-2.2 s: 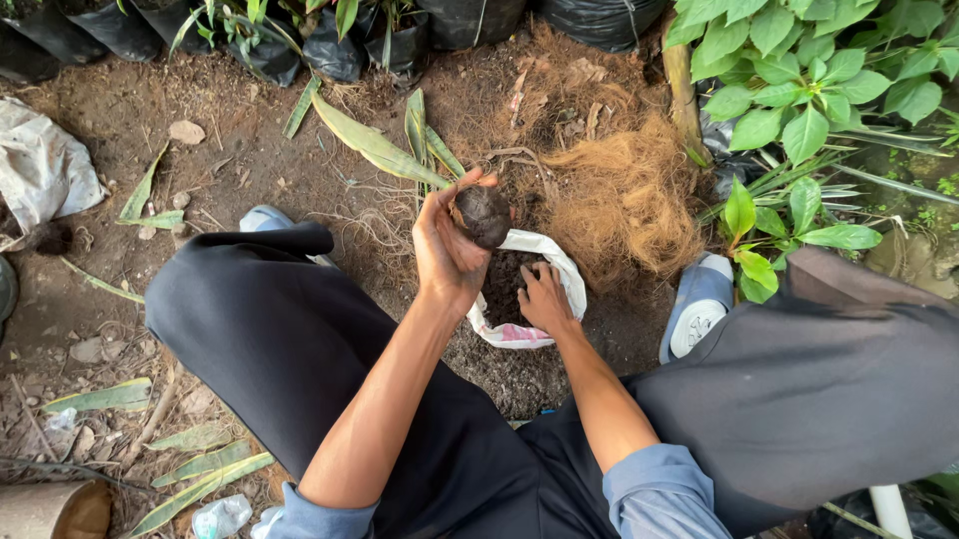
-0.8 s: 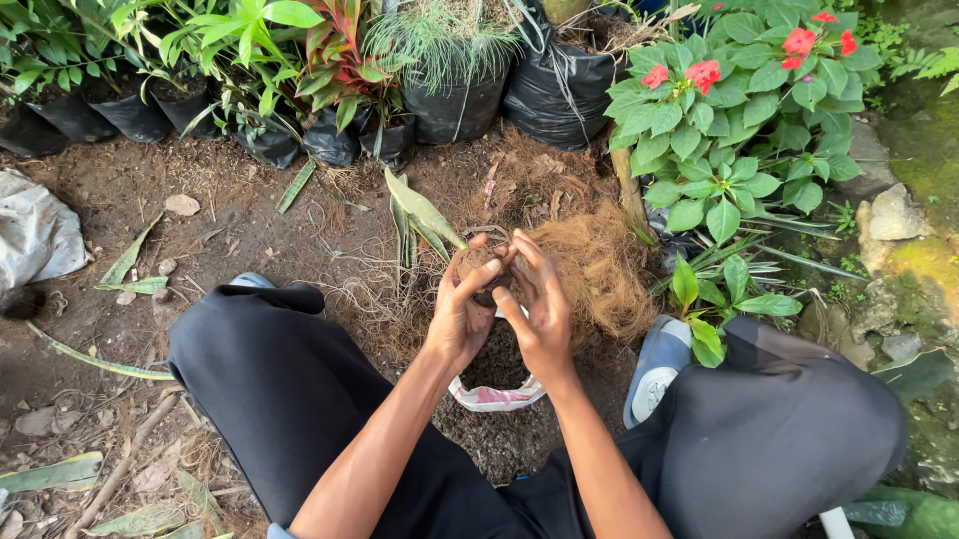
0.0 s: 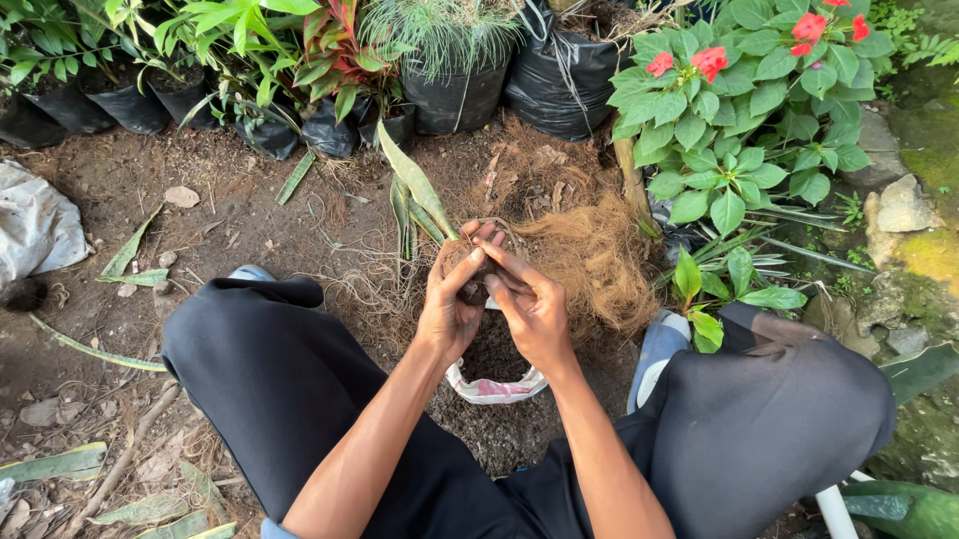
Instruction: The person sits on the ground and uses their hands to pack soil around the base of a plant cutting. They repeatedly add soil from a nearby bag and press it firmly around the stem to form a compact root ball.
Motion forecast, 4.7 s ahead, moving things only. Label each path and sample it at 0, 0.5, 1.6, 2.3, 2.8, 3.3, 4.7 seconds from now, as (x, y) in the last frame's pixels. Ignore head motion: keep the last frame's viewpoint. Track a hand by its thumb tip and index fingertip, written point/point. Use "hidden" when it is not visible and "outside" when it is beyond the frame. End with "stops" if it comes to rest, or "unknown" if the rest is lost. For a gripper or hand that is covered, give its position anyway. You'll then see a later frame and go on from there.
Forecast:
snake plant cutting with soil root ball: (468, 262) (471, 263) (473, 263) (466, 260) (466, 254) (472, 257) (515, 289)
left hand: (478, 253)/(475, 222) (468, 246)/(471, 226) (466, 247)/(453, 235) (488, 256)/(476, 229) (487, 251)/(471, 222) (468, 238)/(468, 223) (441, 257)/(481, 232)
right hand: (488, 281)/(485, 248) (487, 279)/(481, 251) (479, 282)/(484, 255) (513, 269)/(494, 252) (503, 267)/(491, 238) (511, 264)/(493, 238) (491, 283)/(508, 259)

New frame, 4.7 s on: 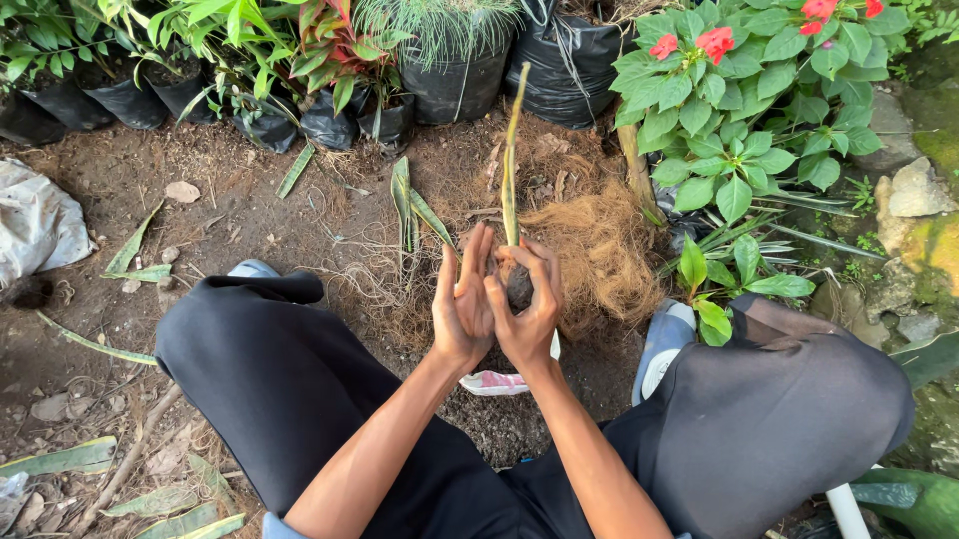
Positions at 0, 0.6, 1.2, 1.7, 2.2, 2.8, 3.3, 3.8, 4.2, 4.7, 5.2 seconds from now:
snake plant cutting with soil root ball: (517, 280) (524, 284) (489, 287) (494, 275) (471, 266) (472, 270) (473, 269) (475, 268) (475, 266) (473, 267) (476, 255)
left hand: (441, 249)/(482, 223) (486, 248)/(500, 226) (494, 248)/(500, 243) (481, 243)/(492, 252) (456, 227)/(462, 241) (464, 242)/(463, 227) (478, 249)/(467, 228) (475, 250)/(462, 231) (470, 247)/(466, 235) (477, 246)/(467, 230) (485, 248)/(472, 227)
right hand: (493, 275)/(510, 250) (542, 256)/(524, 270) (527, 265)/(522, 236) (505, 273)/(509, 242) (472, 289)/(490, 257) (465, 287)/(496, 251) (469, 283)/(495, 256) (475, 285)/(499, 257) (469, 292)/(503, 262) (475, 291)/(491, 256) (481, 285)/(506, 256)

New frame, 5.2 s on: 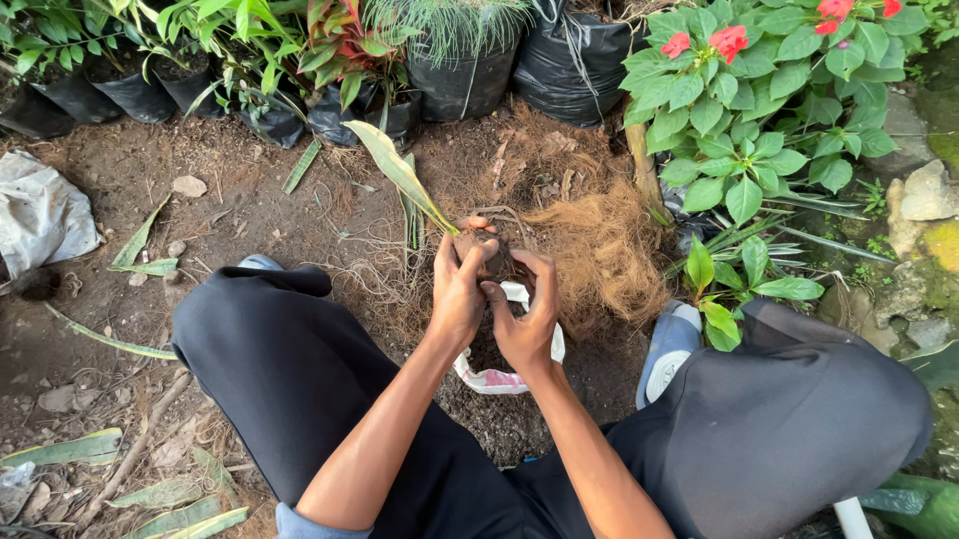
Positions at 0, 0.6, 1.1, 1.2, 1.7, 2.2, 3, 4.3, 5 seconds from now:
snake plant cutting with soil root ball: (482, 253) (484, 256) (465, 267) (464, 269) (469, 265) (469, 268) (467, 269) (476, 268) (479, 259)
left hand: (491, 246)/(479, 225) (474, 229)/(478, 225) (435, 215)/(453, 240) (435, 213)/(449, 238) (448, 222)/(460, 216) (455, 227)/(469, 225) (452, 224)/(472, 229) (464, 229)/(482, 245) (506, 261)/(494, 223)
right hand: (486, 283)/(512, 255) (479, 283)/(509, 254) (479, 294)/(502, 248) (492, 283)/(507, 242) (493, 272)/(478, 238) (479, 287)/(481, 241) (477, 292)/(474, 255) (480, 283)/(483, 260) (537, 253)/(497, 245)

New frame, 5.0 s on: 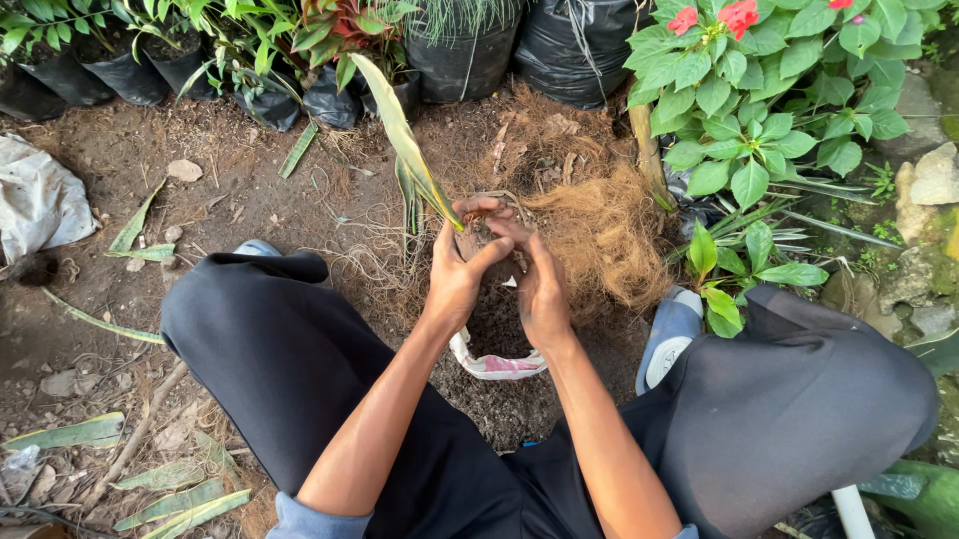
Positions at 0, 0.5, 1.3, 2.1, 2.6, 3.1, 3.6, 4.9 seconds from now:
snake plant cutting with soil root ball: (478, 244) (476, 252) (458, 250) (456, 251) (457, 252) (459, 250) (459, 251) (471, 237)
left hand: (506, 246)/(494, 207) (474, 225)/(479, 202) (444, 221)/(464, 199) (442, 225)/(463, 205) (447, 222)/(465, 205) (444, 220)/(465, 202) (448, 222)/(467, 199) (472, 234)/(456, 191)
right hand: (538, 238)/(497, 230) (495, 262)/(483, 230) (476, 274)/(480, 247) (472, 273)/(479, 251) (471, 272)/(480, 245) (475, 275)/(498, 233) (475, 272)/(483, 242) (484, 264)/(515, 234)

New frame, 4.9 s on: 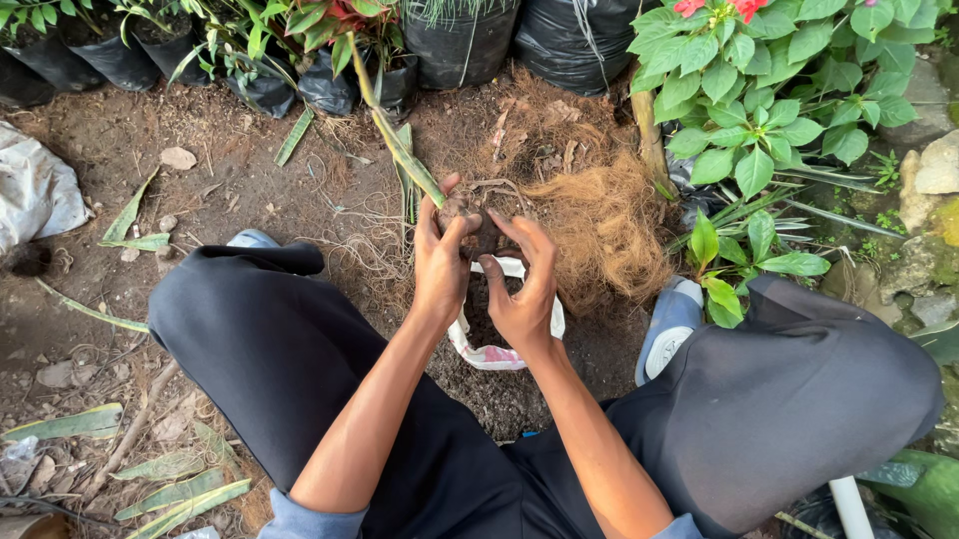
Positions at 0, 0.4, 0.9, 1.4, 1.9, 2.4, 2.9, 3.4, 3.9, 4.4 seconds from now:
left hand: (472, 223)/(455, 180) (476, 225)/(451, 183) (480, 222)/(450, 182) (473, 229)/(447, 180) (459, 196)/(483, 189) (450, 194)/(466, 199) (458, 200)/(471, 200) (448, 205)/(472, 191) (452, 199)/(469, 207) (458, 199)/(482, 220)
right hand: (484, 254)/(516, 223) (488, 251)/(494, 229) (483, 250)/(497, 222) (480, 258)/(494, 233) (495, 255)/(512, 228) (475, 262)/(497, 231) (483, 260)/(495, 237) (482, 257)/(509, 220) (487, 257)/(495, 225) (492, 256)/(487, 229)

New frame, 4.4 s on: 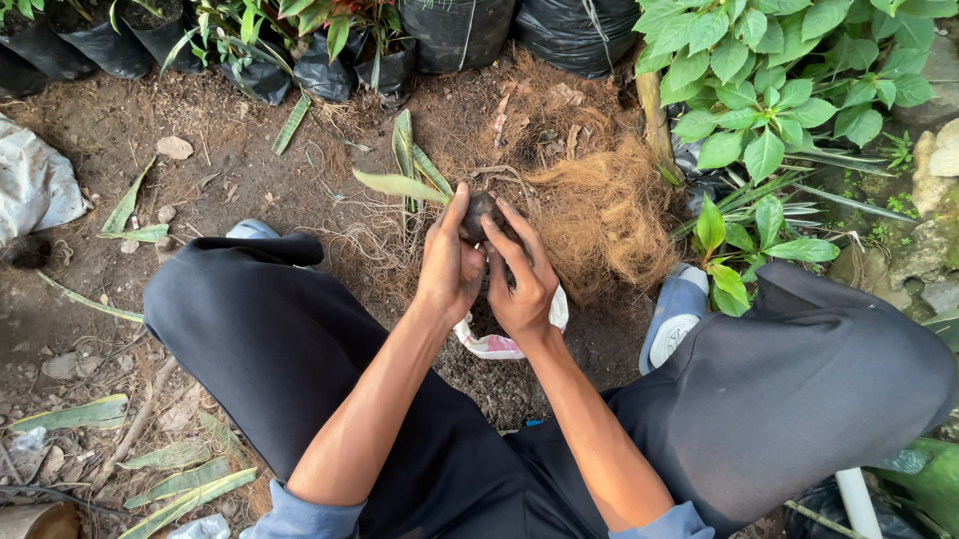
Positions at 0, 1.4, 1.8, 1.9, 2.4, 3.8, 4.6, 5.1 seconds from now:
snake plant cutting with soil root ball: (478, 214) (457, 224) (457, 226) (457, 225) (464, 226) (477, 223) (477, 221) (498, 229)
left hand: (458, 187)/(483, 208) (428, 179)/(454, 194) (420, 177)/(458, 196) (422, 177)/(463, 195) (422, 175)/(469, 193) (446, 180)/(481, 195) (465, 181)/(482, 197) (478, 198)/(502, 215)
right hand: (494, 245)/(488, 217) (490, 323)/(473, 285) (493, 342)/(476, 309) (495, 338)/(474, 307) (494, 342)/(479, 308) (535, 222)/(530, 207) (498, 246)/(513, 196) (497, 249)/(506, 200)

